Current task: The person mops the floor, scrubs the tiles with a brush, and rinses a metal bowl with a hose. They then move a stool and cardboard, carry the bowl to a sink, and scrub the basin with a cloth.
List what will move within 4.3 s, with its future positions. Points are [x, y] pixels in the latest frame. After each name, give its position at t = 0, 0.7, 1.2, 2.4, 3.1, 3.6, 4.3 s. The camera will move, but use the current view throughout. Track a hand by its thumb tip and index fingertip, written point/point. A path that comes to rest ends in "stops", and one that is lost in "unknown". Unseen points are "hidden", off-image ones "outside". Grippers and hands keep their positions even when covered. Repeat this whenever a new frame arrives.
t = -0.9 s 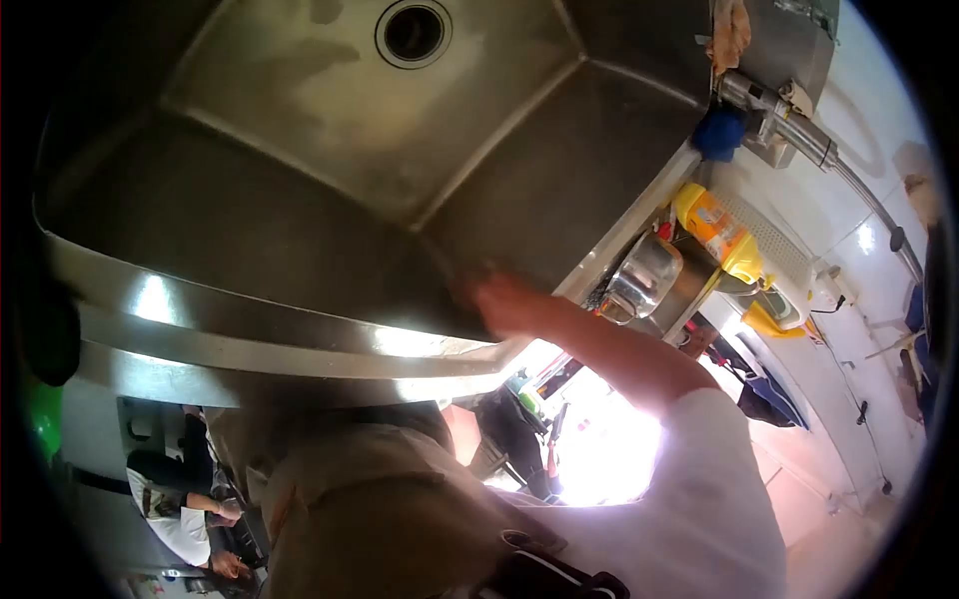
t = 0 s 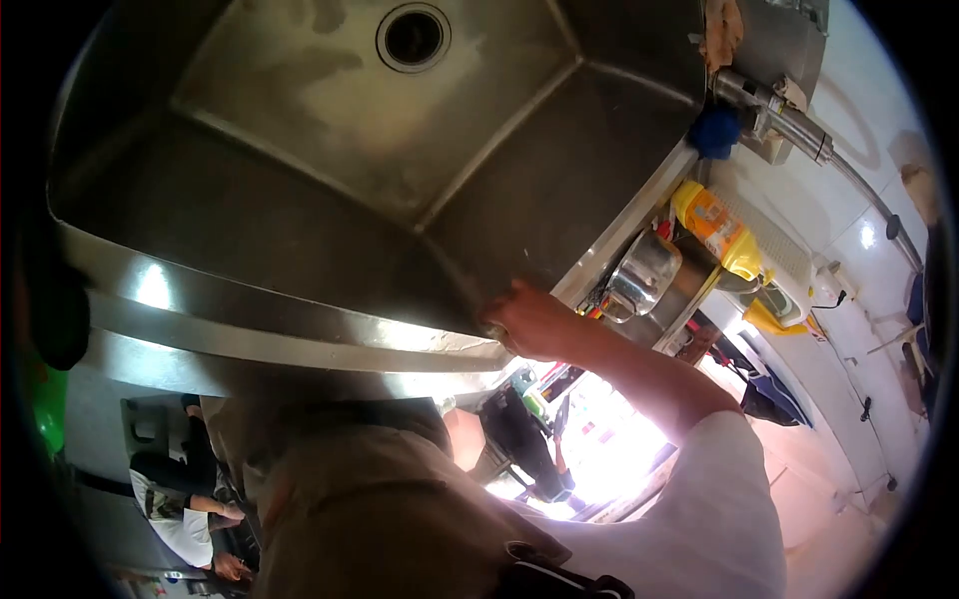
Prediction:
yellow-green cloth: [491, 322] [484, 309] [540, 286] [548, 323] [125, 235] outside outside
right hand: [505, 323]/[489, 318] [507, 315]/[488, 299] [537, 309]/[551, 280] [545, 337]/[578, 317] [139, 298]/[147, 197] unknown

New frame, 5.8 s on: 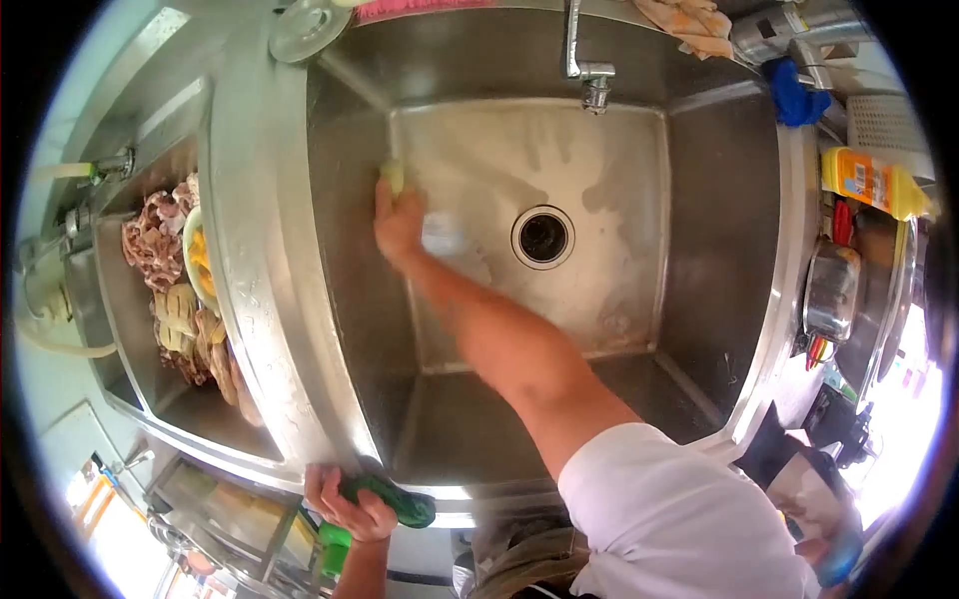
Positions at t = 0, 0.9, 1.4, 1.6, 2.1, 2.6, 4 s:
yellow-green cloth: [393, 178] [680, 86] [698, 54] [680, 76] [640, 97] hidden [616, 117]
left hand: [361, 492]/[337, 472] [376, 499]/[341, 477] [381, 510]/[347, 483] [391, 520]/[353, 490] [381, 503]/[343, 476] [399, 473]/[396, 494] [392, 500]/[353, 475]
right hand: [379, 189]/[393, 185] [712, 81]/[691, 62] [717, 65]/[698, 56] [715, 81]/[700, 74] [656, 105]/[650, 100] [541, 73]/[538, 76] [614, 128]/[629, 116]

